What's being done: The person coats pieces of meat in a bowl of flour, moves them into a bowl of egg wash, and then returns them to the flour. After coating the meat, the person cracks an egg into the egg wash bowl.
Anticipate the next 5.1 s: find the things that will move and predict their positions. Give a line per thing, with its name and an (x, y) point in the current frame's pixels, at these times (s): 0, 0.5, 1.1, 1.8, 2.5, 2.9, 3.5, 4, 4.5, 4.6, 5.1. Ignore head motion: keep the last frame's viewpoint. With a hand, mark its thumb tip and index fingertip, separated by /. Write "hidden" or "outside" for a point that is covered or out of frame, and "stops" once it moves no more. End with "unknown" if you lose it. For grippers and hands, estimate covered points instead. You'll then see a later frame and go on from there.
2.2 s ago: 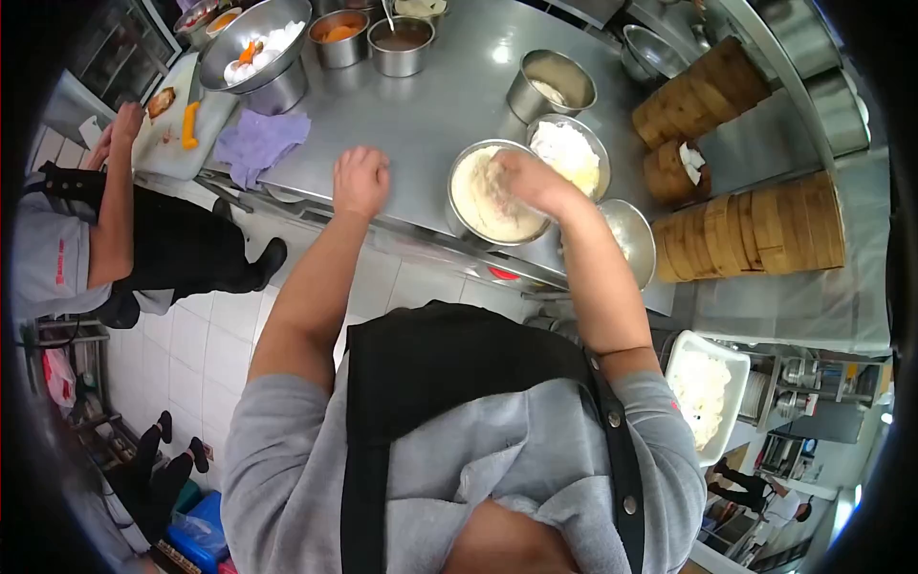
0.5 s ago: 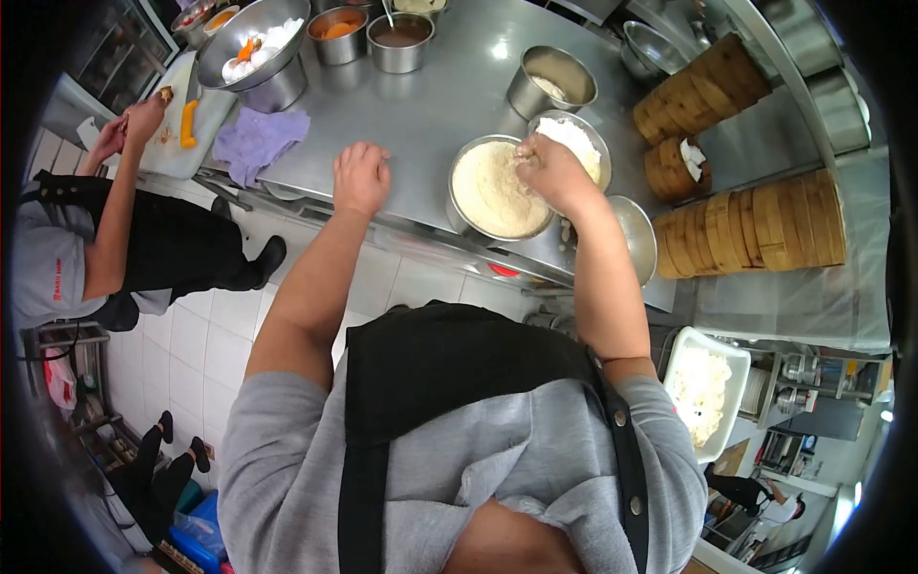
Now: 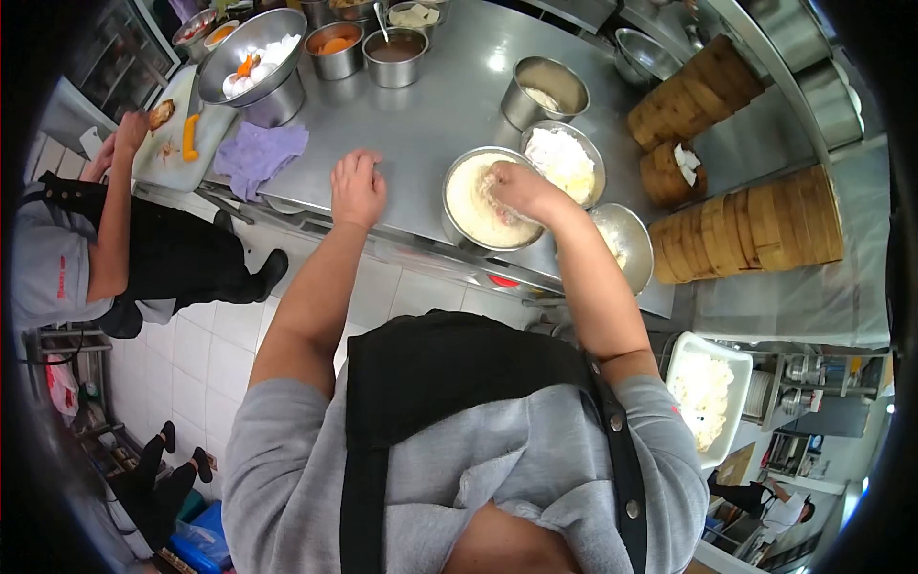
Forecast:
right hand: (490, 188)/(485, 178) (482, 211)/(499, 176) (493, 189)/(490, 184) (479, 198)/(470, 186) (487, 213)/(493, 185) (495, 196)/(498, 173) (503, 175)/(494, 172) (488, 187)/(483, 178) (488, 207)/(502, 177) (490, 201)/(503, 175) (490, 188)/(489, 182)

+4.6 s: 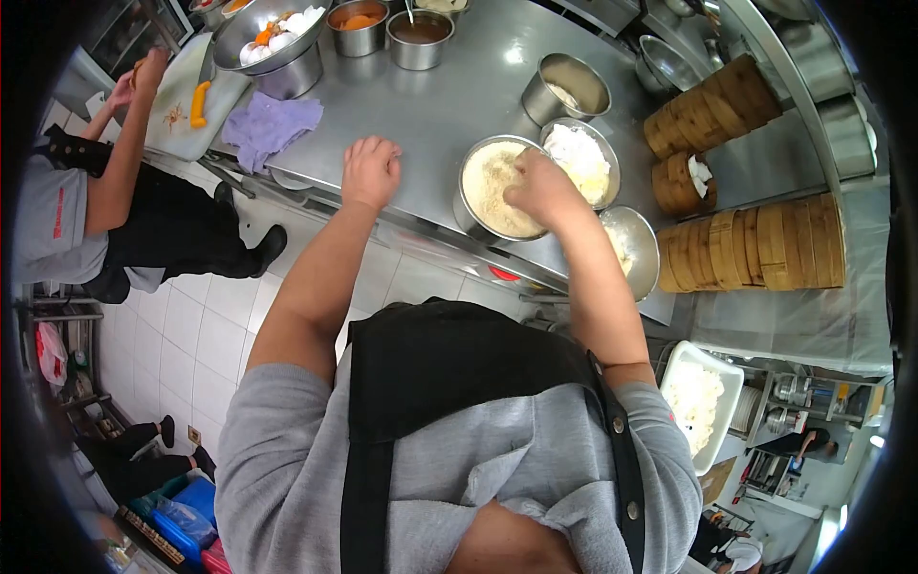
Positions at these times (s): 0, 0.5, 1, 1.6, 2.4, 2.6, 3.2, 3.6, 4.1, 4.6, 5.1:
breaded meat piece: (502, 182) (501, 187) (493, 186) (498, 183) (494, 196) (500, 189) (499, 194) (502, 189) (492, 183) (518, 181) (537, 176)
right hand: (508, 193)/(522, 168) (509, 180)/(507, 173) (498, 196)/(510, 176) (503, 199)/(521, 174) (495, 190)/(493, 176) (493, 183)/(488, 177) (494, 178)/(491, 172) (512, 183)/(502, 170) (498, 196)/(503, 180) (523, 184)/(523, 172) (544, 170)/(535, 161)

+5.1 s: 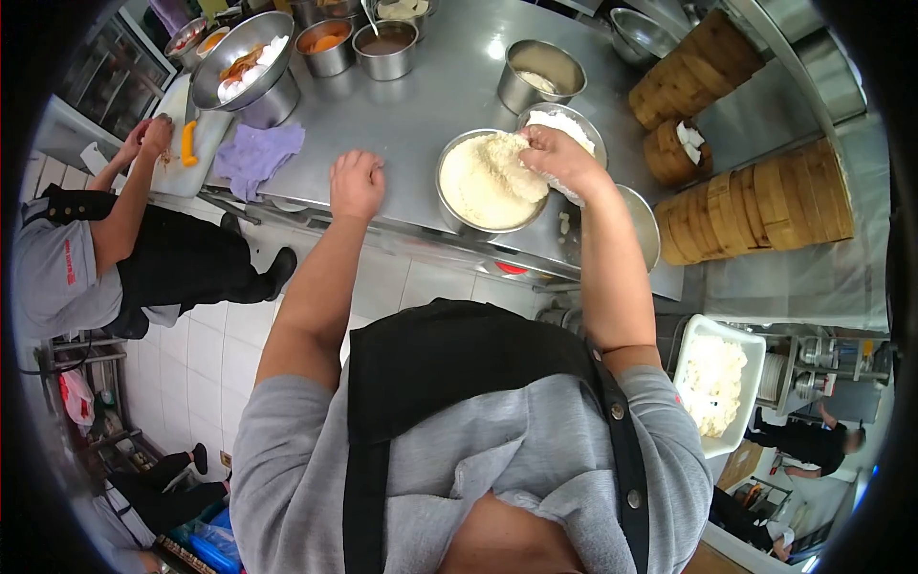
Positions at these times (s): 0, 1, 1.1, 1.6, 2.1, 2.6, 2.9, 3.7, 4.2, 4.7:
breaded meat piece: (514, 165) (557, 66) (541, 77) stops
battered meat piece: hidden hidden hidden hidden (610, 239) (608, 239) (593, 228) (636, 217) (624, 217) (605, 236)
left hand: (374, 167)/(377, 163) (380, 165)/(371, 138) (378, 165)/(369, 139) (379, 163)/(374, 138) (375, 167)/(376, 147) (375, 167)/(377, 155) stops
right hand: (518, 158)/(510, 151) (556, 57)/(563, 53) (550, 63)/(557, 60) (576, 98)/(571, 90) (625, 197)/(626, 189) (605, 239)/(606, 209) (590, 238)/(592, 213) (644, 213)/(633, 202) (647, 203)/(622, 196) (620, 242)/(614, 217)

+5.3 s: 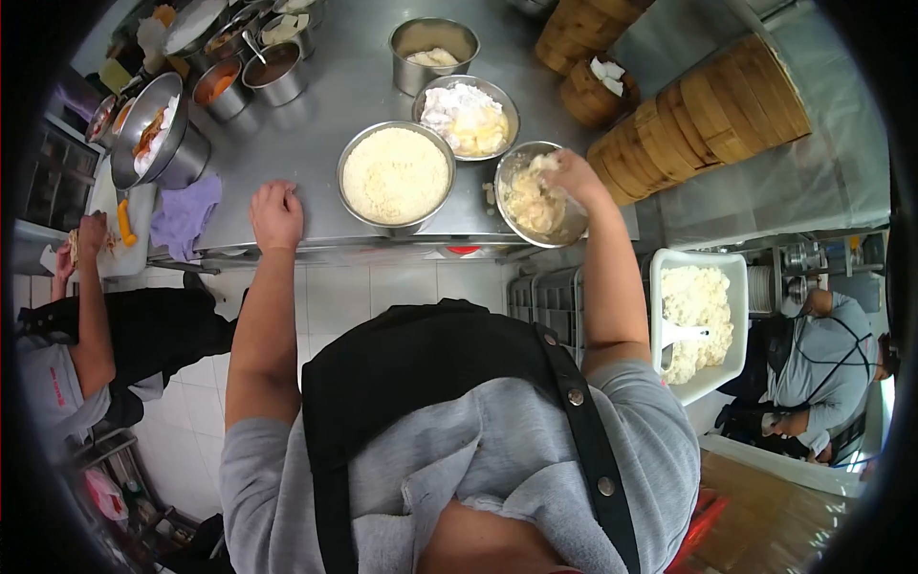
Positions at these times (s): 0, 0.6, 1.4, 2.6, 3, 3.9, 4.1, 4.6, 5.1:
battered meat piece: (538, 182) (539, 181) (377, 170) (397, 165) (387, 173) (387, 178) (377, 176) (384, 175) (385, 181)
right hand: (541, 175)/(550, 156) (549, 173)/(552, 159) (406, 137)/(395, 126) (423, 136)/(426, 113) (391, 152)/(389, 152) (394, 175)/(404, 141) (387, 176)/(395, 153) (387, 149)/(381, 153) (373, 167)/(369, 172)

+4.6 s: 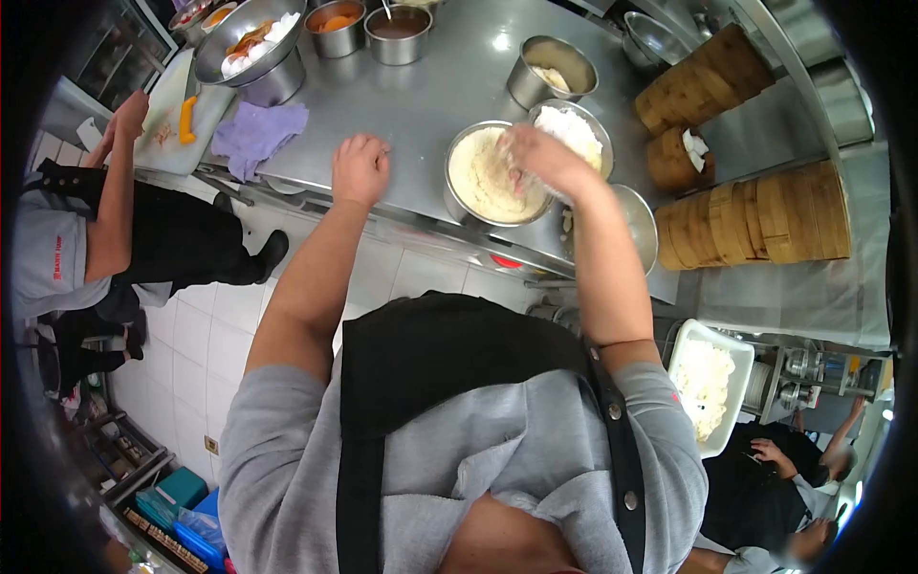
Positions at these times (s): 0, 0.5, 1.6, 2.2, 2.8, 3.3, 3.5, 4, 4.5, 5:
battered meat piece: (499, 172) (494, 178) (482, 177) (505, 176) (498, 179) (489, 173) (493, 166) (493, 176) (489, 188) (481, 178)
right hand: (507, 149)/(498, 150) (484, 160)/(476, 163) (481, 186)/(499, 157) (514, 151)/(516, 142) (493, 151)/(486, 154) (500, 185)/(516, 154) (504, 173)/(510, 149) (494, 149)/(488, 151) (477, 175)/(475, 174) (481, 183)/(496, 158)

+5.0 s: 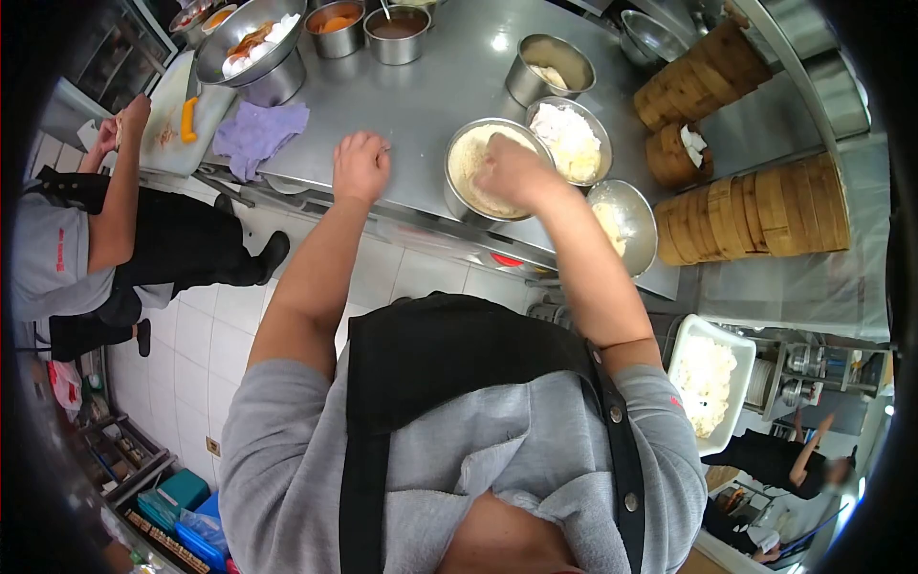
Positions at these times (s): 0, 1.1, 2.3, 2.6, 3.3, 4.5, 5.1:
battered meat piece: (480, 174) (491, 174) (508, 164) (509, 166) (504, 160) (500, 166) (496, 168)
right hand: (480, 179)/(495, 155) (490, 144)/(487, 148) (511, 163)/(508, 153) (516, 135)/(501, 138) (504, 144)/(495, 134) (492, 153)/(488, 152) (501, 154)/(506, 143)

